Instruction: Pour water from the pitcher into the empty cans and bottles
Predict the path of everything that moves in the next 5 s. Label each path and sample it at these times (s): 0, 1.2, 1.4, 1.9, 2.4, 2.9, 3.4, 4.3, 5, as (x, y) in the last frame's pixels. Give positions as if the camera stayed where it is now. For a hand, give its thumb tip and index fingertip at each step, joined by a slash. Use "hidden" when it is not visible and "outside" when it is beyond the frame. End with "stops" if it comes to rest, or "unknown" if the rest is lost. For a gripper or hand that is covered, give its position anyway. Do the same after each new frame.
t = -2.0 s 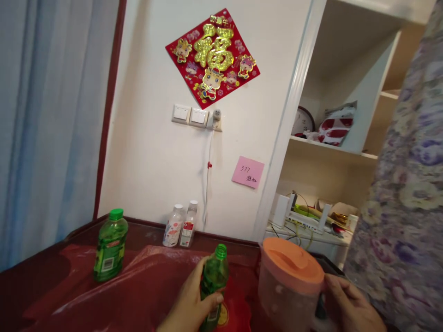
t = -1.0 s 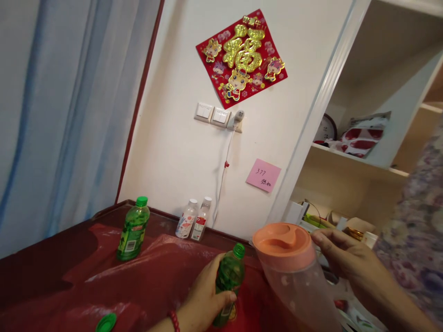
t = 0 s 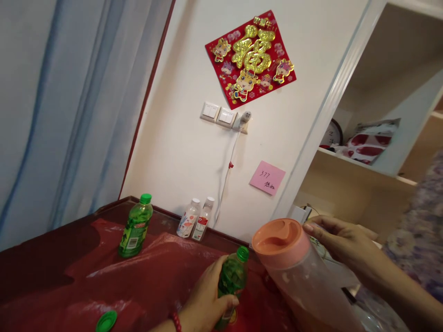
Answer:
right hand: (303, 224)/(304, 234) (294, 220)/(296, 230) (293, 219)/(296, 231) (290, 218)/(293, 229) (289, 217)/(292, 228) (290, 217)/(295, 227) (291, 216)/(296, 227) (293, 216)/(296, 227) (293, 228)/(293, 226)

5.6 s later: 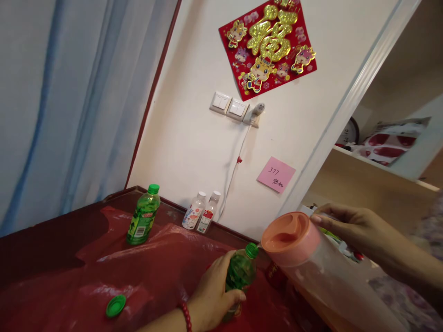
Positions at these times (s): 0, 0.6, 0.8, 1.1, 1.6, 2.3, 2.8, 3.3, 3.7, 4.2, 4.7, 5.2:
right hand: (315, 227)/(313, 227) (314, 232)/(312, 226) (314, 229)/(312, 226) (315, 223)/(313, 226) (311, 214)/(311, 225) (310, 214)/(311, 226) (311, 215)/(311, 225) (308, 214)/(310, 225) (310, 214)/(311, 226) (310, 215)/(312, 226) (308, 218)/(312, 225) (308, 214)/(312, 226)

